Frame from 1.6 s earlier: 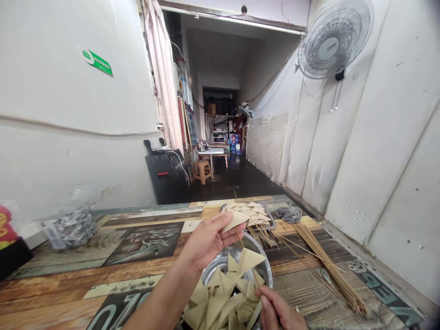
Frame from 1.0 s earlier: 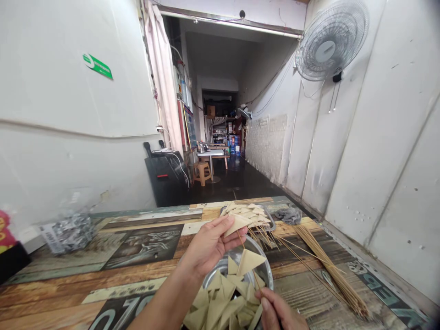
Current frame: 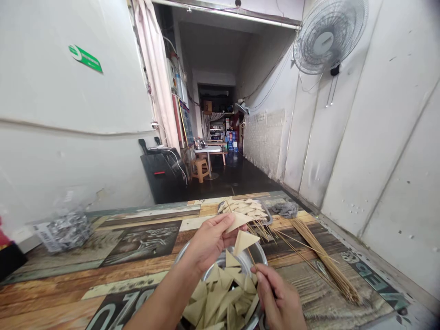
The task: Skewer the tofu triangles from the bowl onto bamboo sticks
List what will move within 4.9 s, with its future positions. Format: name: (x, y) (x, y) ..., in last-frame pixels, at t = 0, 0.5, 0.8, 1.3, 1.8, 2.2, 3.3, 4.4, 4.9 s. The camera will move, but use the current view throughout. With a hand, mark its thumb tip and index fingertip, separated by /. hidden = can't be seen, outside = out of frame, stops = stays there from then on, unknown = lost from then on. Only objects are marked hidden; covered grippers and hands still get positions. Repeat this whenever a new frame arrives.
bamboo skewer: (242, 237) (267, 237) (272, 238) (274, 241) (262, 248) (256, 250) hidden hidden hidden
tofu triangle: (244, 241) (268, 243) (274, 245) (275, 246) (263, 253) (258, 255) hidden hidden hidden
tofu triangle: (239, 220) (262, 223) (267, 223) (268, 225) (256, 232) (249, 234) hidden hidden hidden
tofu triangle: hidden hidden hidden (242, 250) (229, 230) (222, 233) (227, 219) stops
left hand: (234, 216)/(241, 215) (234, 254)/(227, 254) (244, 259)/(231, 256) (245, 253)/(244, 250) (228, 228)/(228, 228) (224, 226)/(223, 229) (223, 216)/(225, 215) (228, 220)/(231, 218) (225, 216)/(231, 217)
right hand: (260, 277)/(250, 269) (284, 282)/(276, 277) (290, 282)/(281, 275) (291, 284)/(282, 278) (279, 290)/(270, 288) (274, 292)/(265, 288) unknown

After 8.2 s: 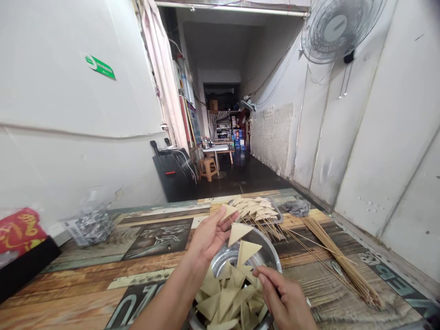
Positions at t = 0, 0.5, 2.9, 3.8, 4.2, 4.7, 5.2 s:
bamboo skewer: hidden hidden hidden (307, 270) (334, 253) (344, 237) (329, 263)
left hand: (226, 209)/(228, 208) (230, 210)/(234, 211) (245, 227)/(246, 219) (267, 275)/(272, 271) (266, 278)/(268, 269) (262, 279)/(261, 282) (266, 288)/(259, 279)
right hand: (259, 278)/(251, 279) (258, 274)/(251, 276) (328, 263)/(325, 253) (321, 272)/(317, 275) (349, 260)/(344, 258) (356, 239)/(352, 243) (343, 281)/(331, 273)

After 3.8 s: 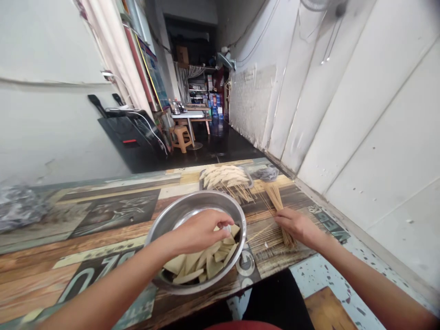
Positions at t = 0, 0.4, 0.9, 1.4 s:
bamboo skewer: (268, 223) (290, 208) (300, 195) (285, 216)
left hand: (230, 232)/(237, 227) (231, 234)/(234, 226) (228, 235)/(228, 237) (230, 241)/(226, 235)
right hand: (279, 223)/(275, 225) (301, 212)/(298, 211) (309, 196)/(306, 199) (293, 227)/(285, 223)

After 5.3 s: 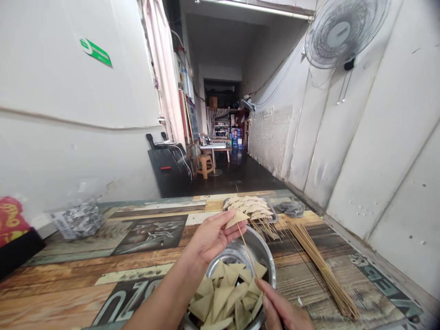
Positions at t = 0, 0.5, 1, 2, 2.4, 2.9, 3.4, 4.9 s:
bamboo skewer: hidden hidden (251, 252) (255, 250) (253, 241) (271, 237) (279, 253) (274, 254)
tofu triangle: (236, 218) (238, 217) (240, 218) (242, 223) (252, 231) (274, 241) (282, 259) (277, 258)
left hand: (234, 212)/(236, 212) (235, 212)/(239, 212) (236, 213)/(240, 212) (239, 216)/(245, 216) (248, 224)/(252, 224) (248, 246)/(250, 238) (249, 277)/(245, 266) (249, 281)/(254, 273)

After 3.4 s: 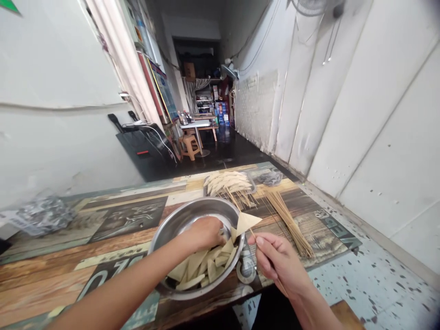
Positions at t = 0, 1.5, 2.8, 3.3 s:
tofu triangle: hidden hidden (212, 193) (202, 190)
left hand: (224, 241)/(222, 233) (223, 244)/(229, 237) (207, 193)/(206, 190) (198, 188)/(200, 186)

